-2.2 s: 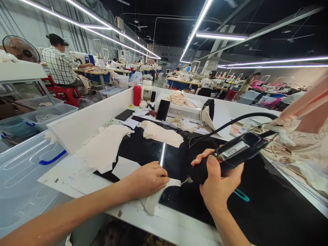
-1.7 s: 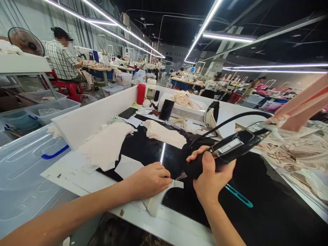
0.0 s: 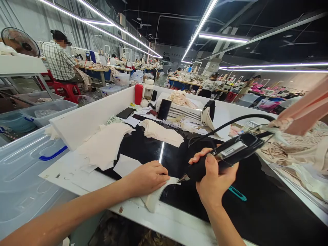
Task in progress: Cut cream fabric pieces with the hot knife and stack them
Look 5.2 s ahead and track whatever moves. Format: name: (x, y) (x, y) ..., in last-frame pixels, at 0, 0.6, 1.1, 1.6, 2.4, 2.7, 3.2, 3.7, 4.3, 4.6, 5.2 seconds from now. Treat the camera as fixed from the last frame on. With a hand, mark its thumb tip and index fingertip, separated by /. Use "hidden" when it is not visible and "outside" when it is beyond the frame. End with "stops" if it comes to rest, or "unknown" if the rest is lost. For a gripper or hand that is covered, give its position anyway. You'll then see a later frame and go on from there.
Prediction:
black electric hot knife: (227, 154) (233, 165) (233, 171) (229, 160) (207, 149) (213, 155) (213, 154) (206, 151) (214, 146) (237, 164) (226, 166)
cream fabric piece: (156, 193) (162, 187) (168, 188) (159, 183) (160, 182) (159, 185) (159, 188) (158, 189) (155, 187) (159, 180) (154, 179)
left hand: (167, 181)/(168, 182) (152, 182)/(164, 184) (164, 192)/(162, 190) (170, 217)/(169, 187) (165, 218)/(169, 189) (162, 211)/(168, 187) (161, 217)/(164, 191) (161, 218)/(165, 193) (139, 185)/(154, 187) (147, 185)/(155, 186) (151, 189)/(149, 191)
right hand: (205, 150)/(218, 149) (207, 159)/(223, 161) (206, 163)/(225, 166) (206, 155)/(220, 156) (187, 148)/(198, 149) (189, 153)/(203, 157) (190, 152)/(203, 155) (186, 149)/(199, 148) (193, 144)/(206, 146) (210, 162)/(222, 155) (200, 166)/(214, 158)

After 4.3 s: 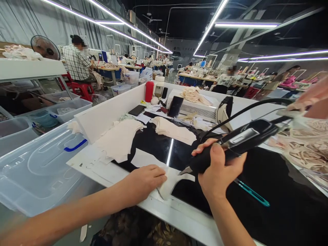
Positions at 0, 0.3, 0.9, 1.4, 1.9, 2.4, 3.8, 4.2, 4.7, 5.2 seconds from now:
black electric hot knife: (235, 143) (263, 163) (249, 165) (250, 164) (252, 165) (250, 167) (232, 151) (241, 166) (246, 164) (243, 163)
cream fabric piece: (167, 182) (171, 175) (166, 174) (164, 173) (163, 171) (164, 170) (166, 172) (160, 180) (167, 178) (167, 181)
left hand: (151, 179)/(165, 181) (159, 179)/(167, 181) (162, 184)/(161, 185) unknown
right hand: (211, 141)/(225, 143) (230, 159)/(244, 154) (218, 163)/(234, 156) (220, 163)/(232, 154) (218, 162)/(232, 155) (216, 163)/(231, 154) (207, 148)/(223, 143) (211, 161)/(225, 153) (212, 162)/(227, 154) (211, 157)/(228, 151)

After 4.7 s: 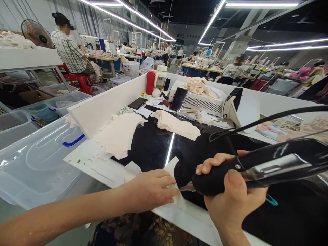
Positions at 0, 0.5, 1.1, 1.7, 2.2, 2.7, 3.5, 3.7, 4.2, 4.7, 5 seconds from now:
black electric hot knife: (266, 167) (264, 166) (248, 153) (237, 155) (231, 157) (236, 154) (230, 147) (235, 144) (235, 138) (281, 148) (281, 148)
cream fabric piece: (169, 176) (169, 178) (168, 180) (161, 195) (161, 193) (159, 193) (158, 193) (158, 193) (158, 192) (156, 186) (169, 189)
left hand: (176, 199)/(177, 193) (172, 198)/(177, 192) (172, 199)/(177, 191) (172, 178)/(175, 176) (166, 180)/(172, 177) (165, 185)/(172, 180) (166, 186)/(174, 180) (167, 186)/(174, 180) (168, 179)/(177, 174) (171, 164)/(170, 168) (192, 169)/(194, 175)
right hand: (224, 163)/(240, 154) (223, 158)/(241, 150) (214, 148)/(232, 144) (212, 153)/(227, 148) (211, 154)/(227, 149) (215, 150)/(229, 148) (206, 142)/(221, 143) (210, 139)/(225, 140) (211, 136)/(226, 141) (262, 167)/(283, 163) (194, 155)/(179, 156)

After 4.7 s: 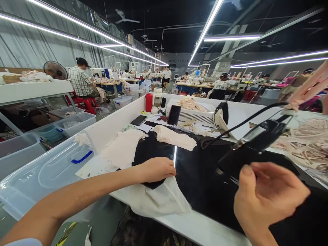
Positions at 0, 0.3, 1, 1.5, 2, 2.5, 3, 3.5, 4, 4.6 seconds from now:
cream fabric piece: (160, 197) (169, 192) (177, 141) (173, 138) stops
cream fabric piece: (123, 147) (123, 147) (123, 147) (123, 147) (123, 147) (123, 147) (117, 148) (111, 152) (133, 169) (151, 187)
left hand: (173, 175)/(172, 179) (189, 175)/(191, 180) (162, 129)/(158, 128) (163, 124)/(162, 123) (171, 135)/(172, 133) (169, 140)/(171, 134) (136, 131)/(135, 128) (136, 134)/(134, 132) (155, 151)/(149, 152) (170, 166)/(159, 168)
right hand: (242, 167)/(259, 163) (189, 162)/(178, 165) (184, 139)/(186, 147) (180, 133)/(182, 137) (183, 136)/(183, 138) (185, 143)/(177, 140) (171, 152)/(167, 151) (163, 164)/(159, 163) (160, 156)/(153, 159) (163, 162)/(160, 164)

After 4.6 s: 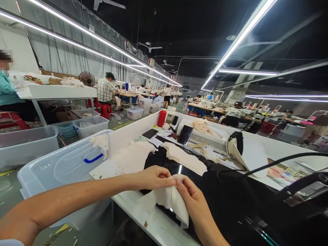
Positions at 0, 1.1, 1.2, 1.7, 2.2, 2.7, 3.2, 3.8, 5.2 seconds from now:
black electric hot knife: (292, 205) (292, 205) (292, 205) (292, 205) (292, 205) (279, 188) (259, 180) (253, 178) (245, 175)
cream fabric piece: (170, 198) (167, 196) (168, 198) (185, 211) (188, 219) (189, 223) (186, 232) (185, 236) (183, 232)
left hand: (182, 185)/(169, 185) (176, 176)/(167, 184) (177, 179)/(168, 185) (186, 200)/(186, 202) (185, 216)/(189, 220) (187, 221)/(189, 226) (198, 221)/(197, 223) (200, 228)/(201, 222) (194, 226)/(197, 215)
right hand: (175, 179)/(169, 181) (168, 205)/(175, 218) (169, 207)/(177, 220) (195, 225)/(197, 226) outside/(271, 228) (255, 184)/(260, 181) (238, 175)/(246, 172) (233, 173)/(240, 170) (228, 173)/(231, 171)

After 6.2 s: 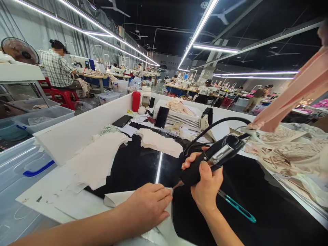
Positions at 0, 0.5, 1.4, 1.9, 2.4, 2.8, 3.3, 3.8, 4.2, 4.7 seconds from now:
black electric hot knife: (211, 157) (212, 157) (219, 157) (214, 157) (211, 155) (207, 155) (206, 155) (226, 163) (227, 172) (229, 175)
cream fabric piece: (160, 224) (160, 224) (159, 226) (159, 226) (159, 226) (158, 227) (159, 224) (158, 195) (148, 181) (145, 185)
left hand: (171, 215)/(173, 199) (170, 214)/(173, 199) (171, 212)/(174, 199) (171, 212)/(174, 198) (171, 212)/(174, 199) (170, 212)/(175, 199) (170, 212)/(174, 199) (159, 189)/(160, 179) (163, 207)/(167, 201) (160, 212)/(163, 207)
right hand: (199, 158)/(203, 152) (198, 157)/(202, 151) (202, 158)/(206, 153) (199, 157)/(204, 152) (196, 156)/(202, 150) (191, 156)/(197, 150) (192, 155)/(198, 150) (201, 169)/(209, 161) (208, 172)/(218, 166) (210, 175)/(219, 168)

